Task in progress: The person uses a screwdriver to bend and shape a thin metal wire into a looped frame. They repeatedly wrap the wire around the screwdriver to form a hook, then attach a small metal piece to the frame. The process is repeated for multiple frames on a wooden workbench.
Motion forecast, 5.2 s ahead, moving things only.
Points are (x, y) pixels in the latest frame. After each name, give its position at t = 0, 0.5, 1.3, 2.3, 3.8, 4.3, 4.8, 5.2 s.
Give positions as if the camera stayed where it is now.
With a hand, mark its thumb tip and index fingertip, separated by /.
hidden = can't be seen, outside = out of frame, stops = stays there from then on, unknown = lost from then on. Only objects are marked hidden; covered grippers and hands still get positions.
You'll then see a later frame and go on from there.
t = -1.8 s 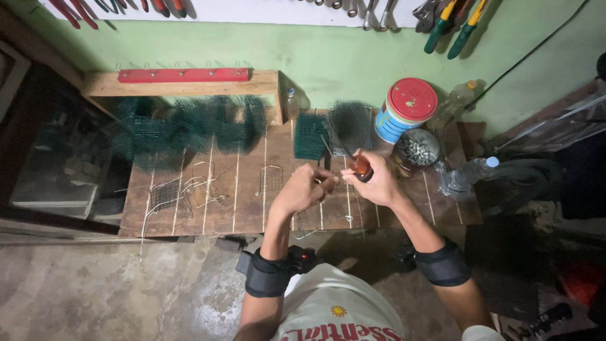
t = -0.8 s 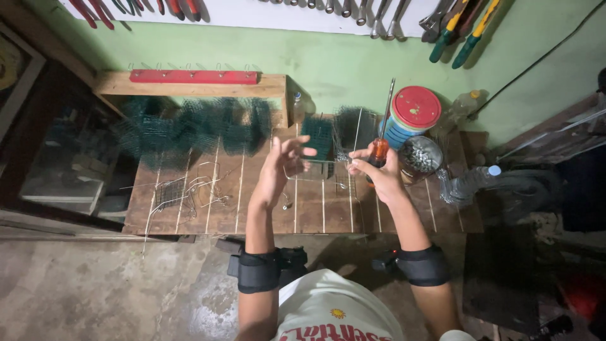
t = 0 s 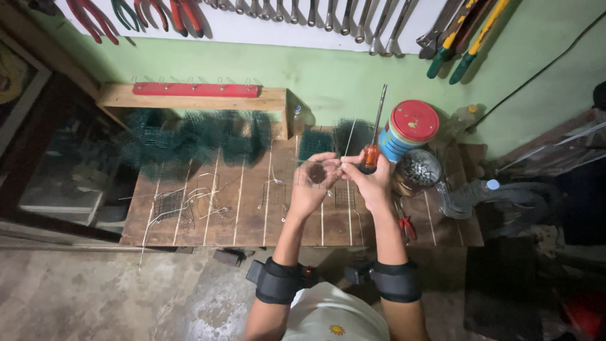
orange-handled screwdriver: (374, 144) (365, 170) (368, 185) (369, 185) (347, 198) (348, 199) stops
wire frame with mesh panel: (305, 176) (297, 187) (296, 189) (298, 195) (290, 195) (292, 196) stops
thin wire rod with hooked end: (348, 142) (325, 143) (320, 138) (332, 140) hidden hidden hidden hidden
left hand: (339, 172)/(335, 155) (330, 163)/(330, 153) (323, 160)/(321, 149) (323, 165)/(324, 150) (310, 157)/(309, 151) (312, 157)/(312, 150) (314, 157)/(314, 150) (316, 158)/(317, 152)
right hand: (346, 165)/(361, 154) (364, 184)/(365, 162) (369, 201)/(368, 178) (368, 198)/(367, 177) (360, 197)/(341, 185) (360, 198)/(342, 185) (363, 199)/(344, 186) (361, 203)/(346, 190)

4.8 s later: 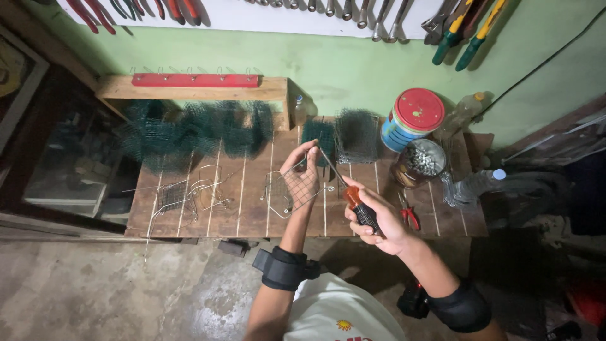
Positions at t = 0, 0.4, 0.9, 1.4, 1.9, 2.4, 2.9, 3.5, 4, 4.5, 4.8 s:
orange-handled screwdriver: (349, 192) (350, 194) (356, 189) (380, 186) (378, 175) (395, 144) (393, 145) (368, 147) (382, 133) (387, 139) (401, 142)
wire frame with mesh panel: (294, 189) (294, 187) (302, 186) (291, 180) (294, 185) (314, 198) (322, 204) (308, 188) (306, 192) (309, 190) (313, 174)
thin wire rod with hooked end: hidden hidden (345, 152) (336, 138) (335, 130) (355, 155) (356, 158) (355, 150) (359, 147) (358, 154) (367, 149)
left hand: (314, 148)/(314, 141) (316, 149)/(316, 142) (320, 155)/(323, 146) (313, 148)/(305, 138) (313, 145)/(310, 137) (343, 160)/(343, 152) (335, 174)/(349, 159) (342, 168)/(343, 163) (347, 168)/(348, 156) (335, 167)/(332, 145) (335, 167)/(337, 148)
right hand: (364, 190)/(344, 178) (362, 194)/(346, 182) (360, 205)/(354, 177) (370, 197)/(378, 194) (356, 186)/(367, 189) (358, 156)/(374, 152) (356, 160)/(374, 155) (352, 162)/(361, 156) (361, 157)/(370, 147) (353, 155)/(364, 149) (357, 151)/(376, 146)

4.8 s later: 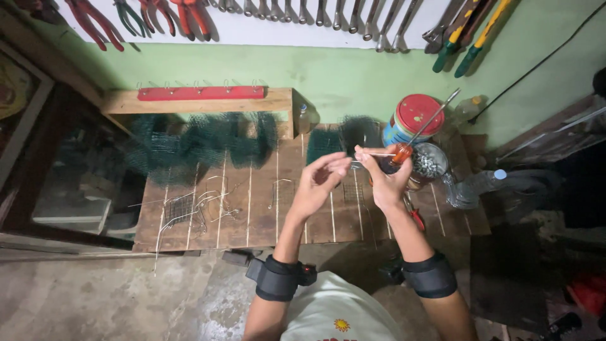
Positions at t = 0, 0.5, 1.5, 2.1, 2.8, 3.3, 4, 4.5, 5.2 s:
orange-handled screwdriver: (407, 147) (396, 151) (362, 179) (369, 170) (352, 185) (349, 185) (346, 192) (336, 202) (361, 182)
wire frame with mesh panel: (322, 180) (325, 179) (327, 180) (332, 164) (320, 168) (315, 175) (308, 195) (316, 201) (327, 207)
thin wire rod with hooked end: (374, 154) (365, 156) (303, 147) (302, 150) (290, 167) (295, 155) (293, 159) (297, 155) (310, 165)
left hand: (343, 173)/(344, 154) (341, 172)/(337, 152) (315, 178)/(303, 155) (305, 177)/(297, 155) (291, 178)/(282, 157) (296, 180)/(290, 163) (288, 178)/(287, 163) (288, 176)/(285, 160) (305, 173)/(308, 159)
right hand: (364, 157)/(383, 151) (365, 158)/(378, 155) (339, 185)/(343, 183) (352, 168)/(356, 166) (338, 179)/(342, 177) (332, 185)/(337, 183) (326, 198)/(333, 198) (320, 199)/(328, 197) (331, 191)/(347, 193)

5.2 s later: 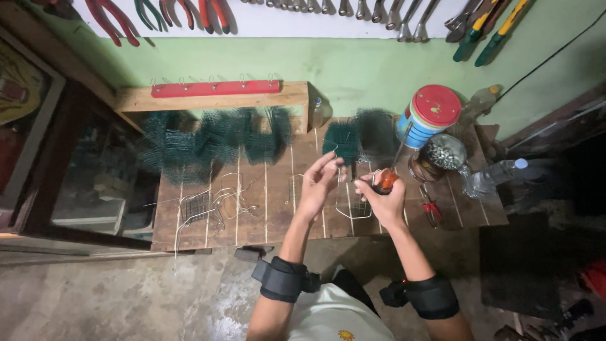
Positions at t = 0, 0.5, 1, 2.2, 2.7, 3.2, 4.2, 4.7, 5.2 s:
orange-handled screwdriver: (390, 173) (395, 184) (405, 142) (425, 172) (421, 175) (433, 170) (408, 188) (399, 198) (411, 203)
wire frame with mesh panel: (356, 199) (356, 210) (364, 195) (380, 207) (383, 205) (389, 207) (377, 209) (362, 203) (367, 203)
thin wire rod with hooked end: (337, 157) (353, 156) (367, 158) hidden hidden hidden (372, 169) (361, 164) (366, 165)
left hand: (333, 165)/(334, 152) (350, 161)/(353, 152) (367, 161)/(366, 160) (387, 166)/(389, 162) (386, 162)/(388, 159) (393, 159)/(394, 154) (370, 170)/(369, 162) (361, 169)/(358, 167) (370, 169)/(367, 170)
right hand: (359, 183)/(376, 184) (368, 194)/(381, 197) (370, 154)/(383, 158) (394, 168)/(403, 169) (400, 168)/(399, 160) (400, 160)/(405, 157) (396, 191)/(400, 187) (390, 205)/(397, 203) (395, 180)/(398, 173)

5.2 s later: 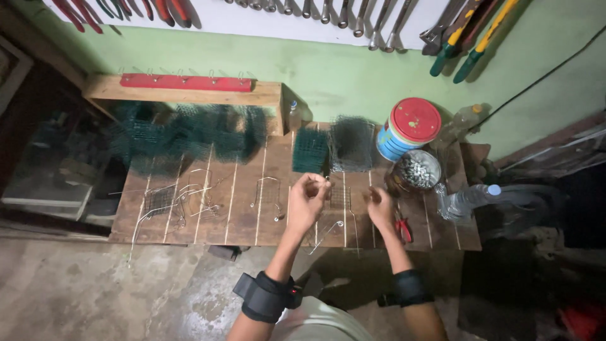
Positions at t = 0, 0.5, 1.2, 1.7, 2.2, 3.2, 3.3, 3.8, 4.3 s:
orange-handled screwdriver: (377, 222) (378, 244) stops
thin wire rod with hooked end: (325, 180) (346, 181) (348, 192) (354, 169) (359, 169) (356, 165) (356, 164) (343, 163) (334, 171)
left hand: (328, 184)/(325, 185) (342, 189)/(343, 183) (341, 201)/(342, 202) (337, 195)/(337, 193) (333, 203)/(340, 190) (332, 181)/(330, 179) stops
right hand: (369, 194)/(374, 188) (352, 180)/(349, 190) (353, 195)/(358, 197) (372, 168)/(375, 166) (351, 180)/(342, 180) (338, 178)/(336, 172) (338, 177)/(336, 172) stops

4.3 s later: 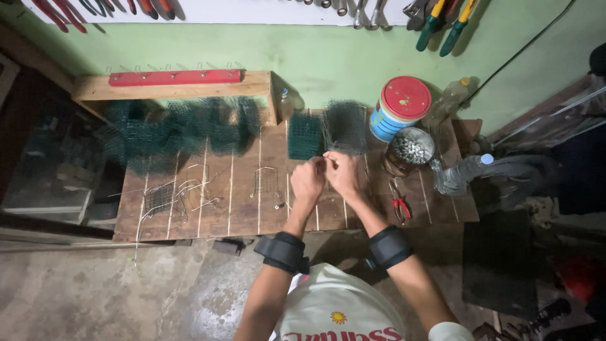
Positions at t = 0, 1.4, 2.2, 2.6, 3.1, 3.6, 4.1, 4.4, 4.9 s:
wire frame with mesh panel: hidden (324, 179) (307, 178) (295, 181) (294, 177) (306, 118) (296, 136) (287, 158) (298, 173)
thin wire rod with hooked end: (329, 153) (349, 148) (330, 150) (326, 153) (332, 153) (338, 153) (338, 162) stops
left hand: (323, 163)/(321, 161) (325, 157)/(319, 140) (319, 152)/(316, 152) (315, 155)/(312, 154) (322, 153)/(322, 152) (315, 150)/(313, 140) (325, 166)/(312, 146) (329, 169)/(317, 163) (334, 166)/(325, 165)
right hand: (329, 156)/(326, 153) (341, 148)/(344, 148) (342, 155)/(339, 147) (345, 161)/(331, 150) (340, 164)/(335, 155) (353, 156)/(346, 151) (342, 166)/(345, 158) (350, 166)/(341, 159) (350, 161)/(345, 155)

